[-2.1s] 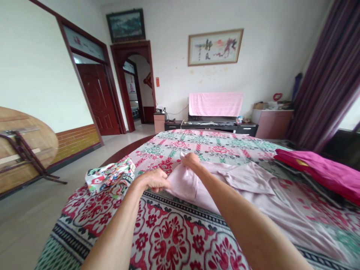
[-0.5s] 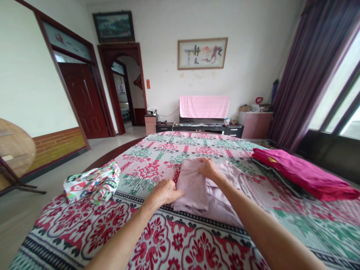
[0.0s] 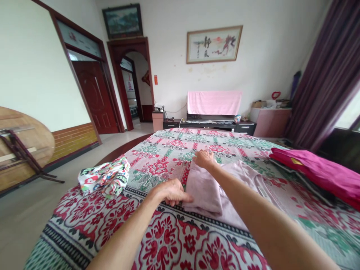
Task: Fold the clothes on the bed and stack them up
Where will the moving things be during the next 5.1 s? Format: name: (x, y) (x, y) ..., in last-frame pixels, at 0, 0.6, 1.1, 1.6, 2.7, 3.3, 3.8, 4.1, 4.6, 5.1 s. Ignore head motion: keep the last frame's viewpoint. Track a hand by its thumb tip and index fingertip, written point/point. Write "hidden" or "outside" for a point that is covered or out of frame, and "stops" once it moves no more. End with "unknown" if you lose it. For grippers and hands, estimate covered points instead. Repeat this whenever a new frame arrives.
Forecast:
pale pink shirt: (214, 191) (214, 191) (214, 192) (233, 197) (240, 200) stops
left hand: (193, 201)/(181, 203) (194, 203)/(180, 206) (185, 199)/(178, 197) (212, 189)/(209, 186) (248, 198)/(243, 193) (241, 207)/(223, 180) (242, 210)/(224, 182) (243, 211)/(221, 179) (233, 197)/(213, 174) (224, 190)/(217, 176)
right hand: (195, 157)/(196, 159) (194, 155)/(197, 156) (190, 158)/(193, 160) (215, 152)/(216, 151) (247, 173)/(244, 163) (230, 176)/(225, 167) (237, 170)/(233, 163) (241, 172)/(242, 169) (238, 173)/(238, 163) (240, 170)/(238, 163)

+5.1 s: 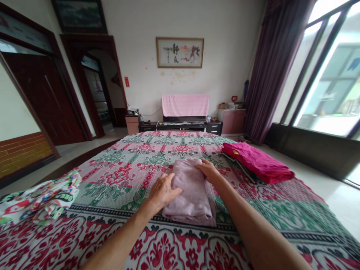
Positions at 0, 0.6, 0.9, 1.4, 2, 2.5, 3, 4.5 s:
pale pink shirt: (190, 191) (188, 193) (188, 193) (171, 177) (176, 185) (175, 186) (176, 186) (258, 147)
left hand: (178, 187)/(174, 174) (184, 159)/(181, 162) (177, 164)/(175, 160) (164, 146)/(166, 140) (166, 156)/(165, 150) (168, 166)/(162, 164) (166, 176)/(167, 164) (261, 144)/(243, 130)
right hand: (195, 166)/(196, 159) (186, 168)/(180, 151) (189, 161)/(182, 151) (190, 168)/(181, 161) (185, 169)/(186, 170) (186, 170)/(188, 161) (183, 176)/(182, 162) (275, 145)/(265, 129)

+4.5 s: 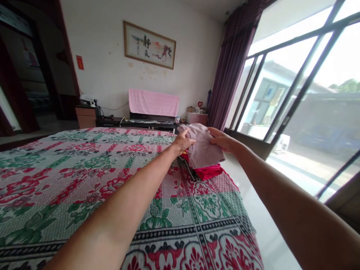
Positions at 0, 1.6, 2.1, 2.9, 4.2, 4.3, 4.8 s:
pale pink shirt: (202, 147) (200, 155) stops
white garment with colorful print: outside outside outside outside (48, 182) (50, 183) (32, 183)
left hand: (199, 144)/(189, 130) (114, 179)/(118, 176) (68, 194)/(80, 193) outside (58, 196)/(58, 180) (59, 197)/(60, 182) (47, 190)/(58, 170)
right hand: (211, 145)/(207, 131) (183, 153)/(184, 154) (126, 180)/(122, 182) (125, 180)/(121, 182) (107, 185)/(109, 177) (108, 186)/(107, 179) (123, 163)/(123, 161)

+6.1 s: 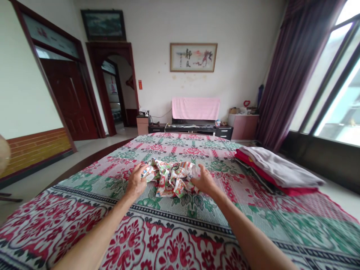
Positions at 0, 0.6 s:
left hand: (142, 178)/(149, 166) (136, 166)/(135, 158)
right hand: (193, 179)/(196, 164) (192, 169)/(188, 165)

